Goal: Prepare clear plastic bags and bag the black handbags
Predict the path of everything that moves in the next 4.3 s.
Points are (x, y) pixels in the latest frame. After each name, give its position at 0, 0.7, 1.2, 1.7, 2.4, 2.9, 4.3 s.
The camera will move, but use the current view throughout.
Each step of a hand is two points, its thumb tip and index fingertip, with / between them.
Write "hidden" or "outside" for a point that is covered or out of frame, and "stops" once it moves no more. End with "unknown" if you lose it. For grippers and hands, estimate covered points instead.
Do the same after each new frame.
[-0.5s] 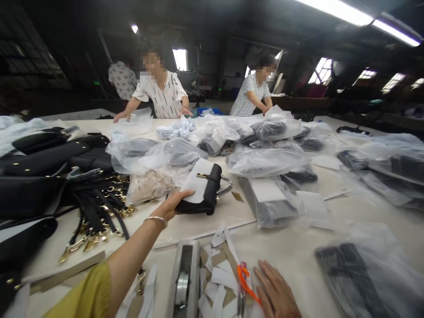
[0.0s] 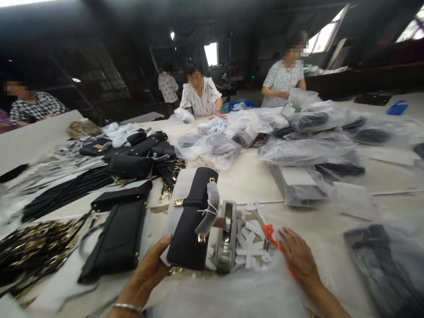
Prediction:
black handbag with white foam sheet and tag: (193, 217) outside outside outside outside outside outside
left hand: (175, 236)/(176, 232) outside outside outside outside outside outside
right hand: (281, 242)/(280, 231) outside outside outside outside outside outside

